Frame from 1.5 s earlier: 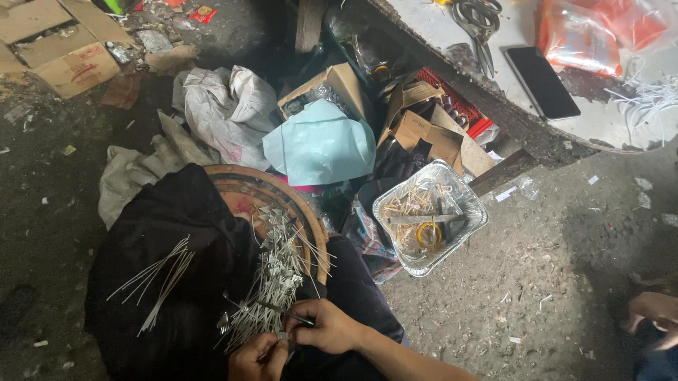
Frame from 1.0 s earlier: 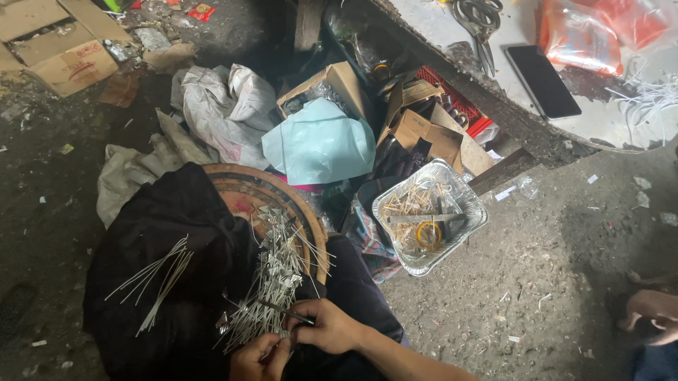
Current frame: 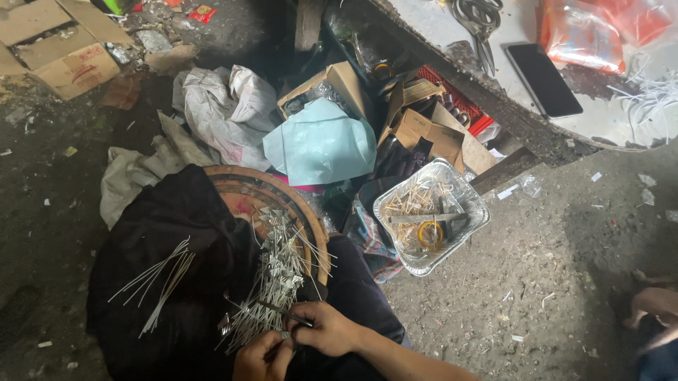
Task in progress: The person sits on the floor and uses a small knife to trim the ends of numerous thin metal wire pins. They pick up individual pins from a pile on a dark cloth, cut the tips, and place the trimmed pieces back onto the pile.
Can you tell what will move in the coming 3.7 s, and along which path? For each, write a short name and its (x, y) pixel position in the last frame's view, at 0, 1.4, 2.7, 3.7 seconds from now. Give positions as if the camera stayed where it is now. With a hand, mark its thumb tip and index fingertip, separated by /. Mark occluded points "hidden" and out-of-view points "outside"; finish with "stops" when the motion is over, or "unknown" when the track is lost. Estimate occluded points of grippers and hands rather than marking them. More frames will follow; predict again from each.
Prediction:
dark-handled cutting tool: (290, 315) (283, 349) (292, 367) (289, 341)
left hand: (289, 344)/(289, 353) (255, 348)/(256, 361) (253, 374)/outside (260, 344)/(264, 351)
right hand: (296, 334)/(293, 335) (273, 358)/(299, 365) outside (282, 345)/(307, 346)

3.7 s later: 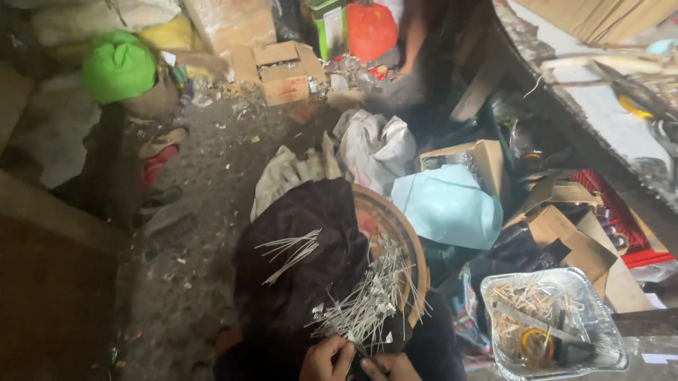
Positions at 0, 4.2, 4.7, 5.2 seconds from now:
dark-handled cutting tool: (368, 359) (599, 53) (599, 53) hidden
metal scissors: (666, 135) hidden outside (556, 230)
right hand: (361, 358)/(382, 374) outside outside (559, 247)/(545, 228)

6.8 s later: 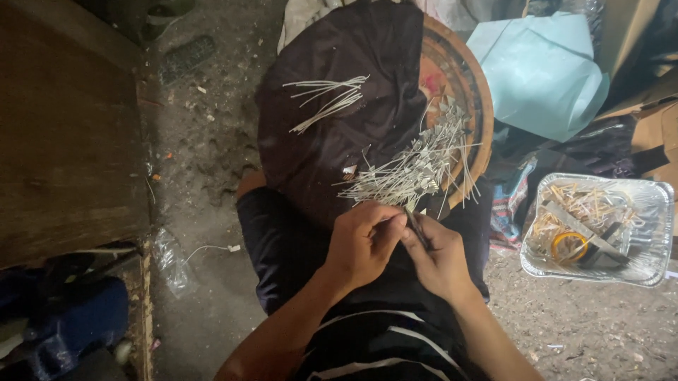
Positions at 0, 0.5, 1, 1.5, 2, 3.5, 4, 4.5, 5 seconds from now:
metal scissors: (416, 225) (414, 226) (506, 242) (492, 226) (460, 230) (380, 220) (383, 215) (377, 217) (385, 201)
thin metal wire pin: hidden hidden hidden (356, 125) (361, 163) (339, 199) (340, 194) (342, 197) (310, 177)
left hand: (404, 219)/(402, 220) (401, 220)/(395, 221) (328, 111)/(331, 108) (335, 140)/(342, 139) (352, 175)/(348, 171) (369, 198)/(374, 202) (368, 195)/(373, 202) (368, 199)/(370, 204) (357, 178)/(361, 188)
right hand: (403, 227)/(413, 248) (402, 223)/(418, 250) (508, 243)/(489, 244) (485, 231)/(470, 246) (444, 232)/(438, 245) (378, 223)/(373, 249) (380, 221)/(383, 246) (375, 225)/(374, 248) (378, 213)/(386, 219)

